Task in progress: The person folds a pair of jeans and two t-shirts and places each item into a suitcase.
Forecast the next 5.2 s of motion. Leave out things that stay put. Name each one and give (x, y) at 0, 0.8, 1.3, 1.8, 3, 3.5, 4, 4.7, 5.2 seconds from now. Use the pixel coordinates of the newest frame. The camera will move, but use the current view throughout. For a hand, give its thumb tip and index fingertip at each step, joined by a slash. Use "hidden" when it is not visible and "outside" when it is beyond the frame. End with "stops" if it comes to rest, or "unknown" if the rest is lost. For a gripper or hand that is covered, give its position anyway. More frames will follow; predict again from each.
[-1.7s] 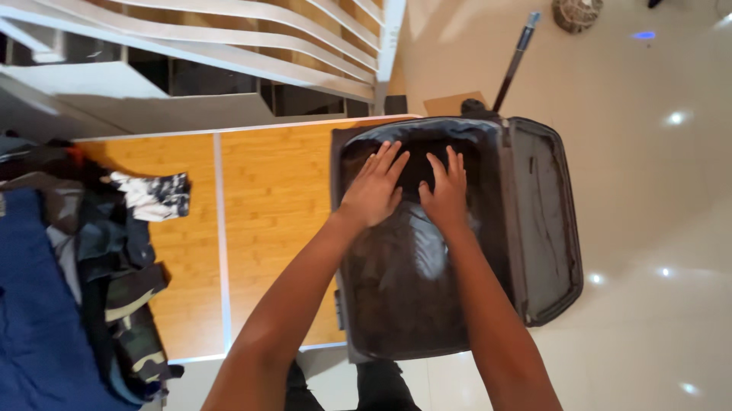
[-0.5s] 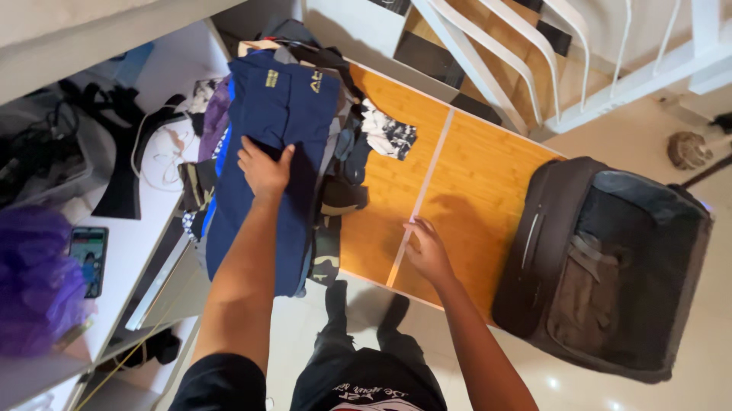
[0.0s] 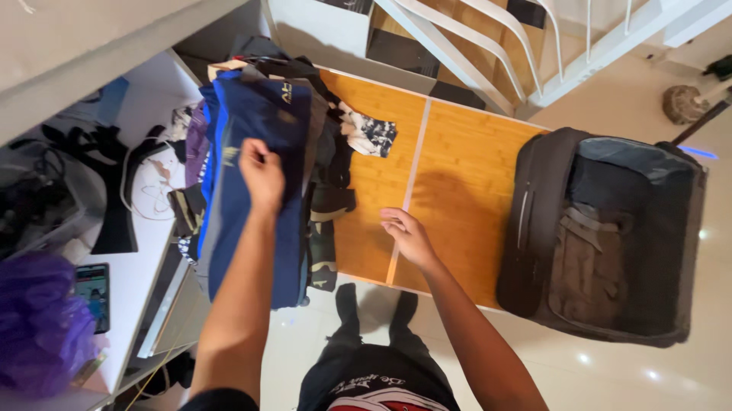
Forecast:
navy t-shirt with gold print: (263, 183) (495, 261) (410, 244) (438, 264) (498, 303) (454, 188) (431, 174) (421, 176) (413, 172)
left hand: (271, 157)/(265, 152) (439, 219)/(442, 169) (317, 187)/(307, 160) (420, 265)/(405, 212) (299, 197)/(290, 194) (401, 122)/(392, 105) (463, 262)/(457, 234) (472, 279)/(468, 267) (425, 257)/(424, 247)
right hand: (387, 225)/(382, 213) (492, 204)/(505, 186) (481, 243)/(493, 223) (475, 258)/(496, 254) (631, 321)/(646, 321) (531, 144)/(536, 136) (509, 160)/(507, 139) (503, 147)/(517, 118) (471, 124)/(473, 106)

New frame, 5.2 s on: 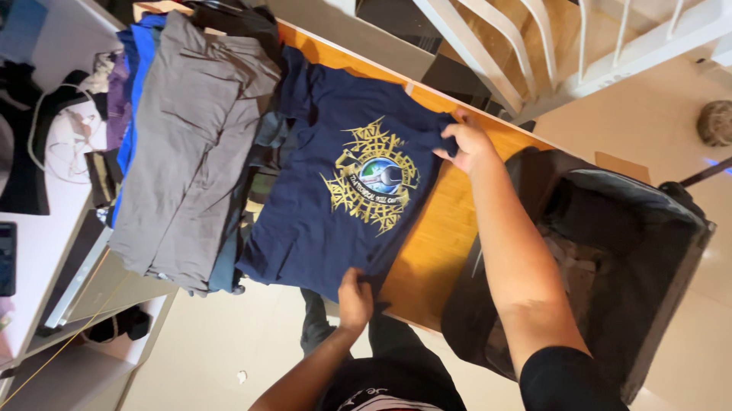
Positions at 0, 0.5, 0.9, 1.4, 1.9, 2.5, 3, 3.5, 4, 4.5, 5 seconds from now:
navy t-shirt with gold print: (349, 192) (345, 185) (347, 185) (350, 185) (351, 182) (355, 184) (348, 178) (357, 174) (338, 195) (359, 194) (368, 195)
left hand: (360, 283)/(362, 271) (333, 287)/(329, 280) (321, 294)/(320, 285) (330, 296)/(318, 293) (338, 313)/(340, 306) (339, 323)/(339, 314) (308, 302)/(298, 291) (266, 261)/(246, 241) (259, 280)/(253, 275) (273, 295)/(275, 289) (301, 311)/(310, 294)
right hand: (445, 135)/(454, 111) (443, 163)/(447, 157) (447, 154)/(454, 149) (465, 158)/(472, 152) (441, 154)/(449, 146) (426, 171)/(430, 165) (425, 166)/(444, 149) (300, 136)/(288, 119) (339, 97)/(368, 84) (407, 118)/(419, 121) (451, 140)/(452, 139)

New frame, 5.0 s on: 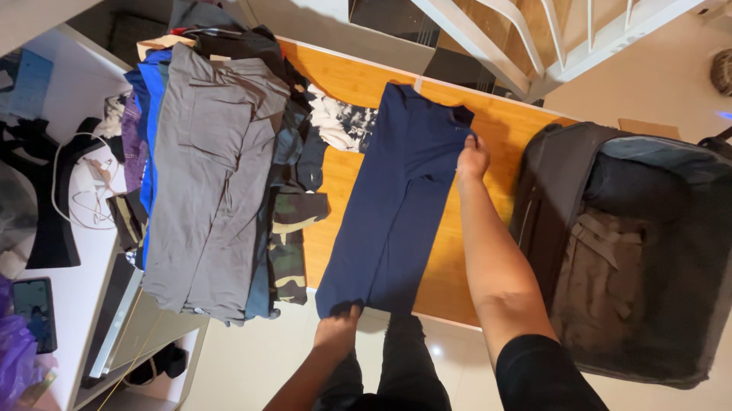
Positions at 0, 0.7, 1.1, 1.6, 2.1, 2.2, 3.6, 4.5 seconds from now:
navy t-shirt with gold print: (396, 200) (403, 210) (404, 210) (401, 223) (401, 235) (402, 238) (400, 226) (404, 220)
left hand: (349, 326)/(354, 307) (334, 305)/(328, 287) (342, 298)/(330, 290) (343, 322)/(328, 305) (328, 338)/(346, 327) (329, 341)/(347, 332) (329, 322)/(334, 311) (344, 299)/(344, 293)
right hand: (471, 130)/(471, 129) (427, 233)/(425, 230) (411, 334)/(427, 317) (402, 327)/(412, 335) (419, 355)/(405, 336) (418, 357)/(405, 337) (417, 345)/(416, 329) (421, 316)/(420, 314)

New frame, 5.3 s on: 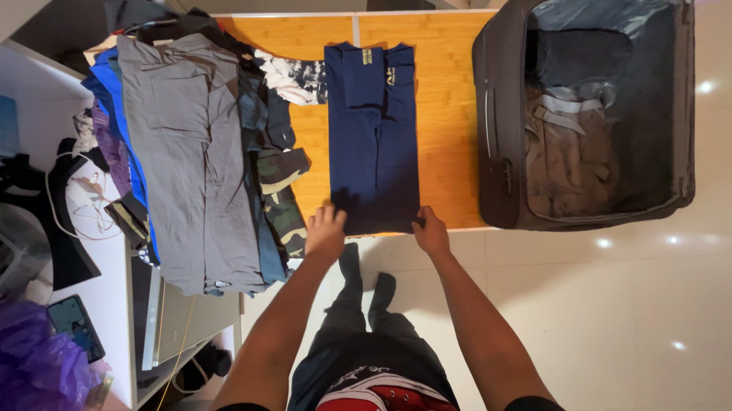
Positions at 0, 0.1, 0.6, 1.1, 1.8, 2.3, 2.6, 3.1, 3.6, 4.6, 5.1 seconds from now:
left hand: (340, 229)/(342, 212) (348, 237)/(351, 220) (349, 224)/(354, 215) (361, 224)/(363, 217) (361, 214)/(363, 208) (367, 211)/(370, 197) (370, 202)/(368, 191) (367, 194)/(364, 185) (372, 189)/(373, 180) (373, 171)/(371, 155) (369, 160)/(360, 153)
right hand: (413, 223)/(421, 215) (412, 222)/(420, 215) (392, 234)/(394, 213) (396, 222)/(391, 210) (391, 218)/(391, 197) (395, 210)/(394, 200) (395, 207)/(387, 184) (393, 202)/(388, 177) (396, 195)/(395, 182) (390, 181)/(384, 154) (388, 156)/(387, 139)

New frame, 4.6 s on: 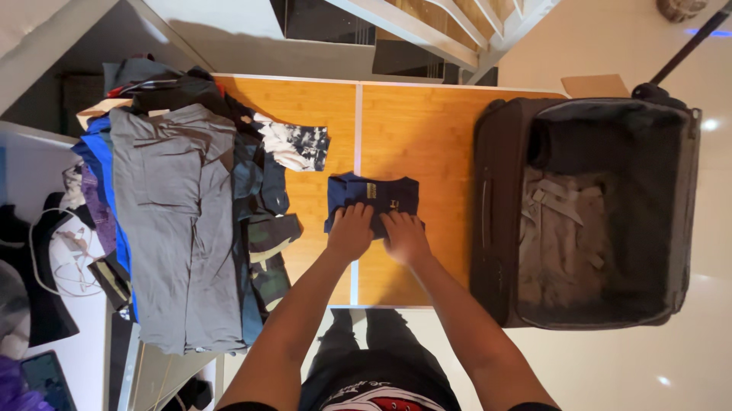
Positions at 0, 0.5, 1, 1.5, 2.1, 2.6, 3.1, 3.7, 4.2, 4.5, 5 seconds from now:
navy t-shirt with gold print: (373, 205) (369, 208) (372, 219) (394, 241) (552, 224) (527, 208) (542, 204) (538, 207) (579, 207) stops
left hand: (369, 230)/(368, 213) (366, 217)/(357, 208) (357, 218)/(337, 200) (370, 232)/(358, 219) (511, 218)/(501, 195) (497, 200)/(481, 186) (513, 209)/(507, 199) (530, 250)/(522, 200) (480, 199)/(486, 166) (346, 215)/(337, 181) (203, 273)/(156, 265)
right hand: (386, 240)/(381, 212) (385, 217)/(386, 199) (383, 219)/(399, 198) (414, 242)/(429, 230) (591, 226)/(598, 218) (559, 211)/(567, 221) (540, 211)/(560, 194) (533, 211)/(557, 193) (538, 205)/(553, 181) (432, 204)/(439, 179) (304, 262)/(296, 238)

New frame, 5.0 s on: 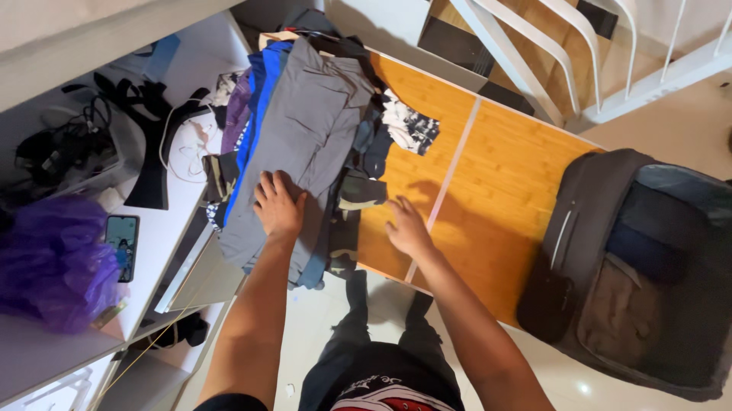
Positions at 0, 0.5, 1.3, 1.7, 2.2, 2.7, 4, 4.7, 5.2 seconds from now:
grey t-shirt: (297, 160) (313, 161) (387, 215) (453, 215) (566, 209) (503, 209) (443, 207) (444, 205) (445, 194)
left hand: (305, 196)/(275, 173) (311, 183)/(307, 177) (429, 257)/(433, 246) (434, 281)/(432, 270) (478, 298)/(483, 292) (438, 260)/(455, 241) (428, 297)/(434, 282) (479, 315)/(486, 299) (460, 269)/(460, 262)
right hand: (389, 221)/(391, 199) (366, 210)/(363, 198) (470, 200)/(457, 196) (567, 210)/(541, 191) (706, 190)/(682, 158) (545, 84)/(549, 63) (479, 269)/(481, 257) (532, 186)/(540, 179) (547, 145)/(556, 145)

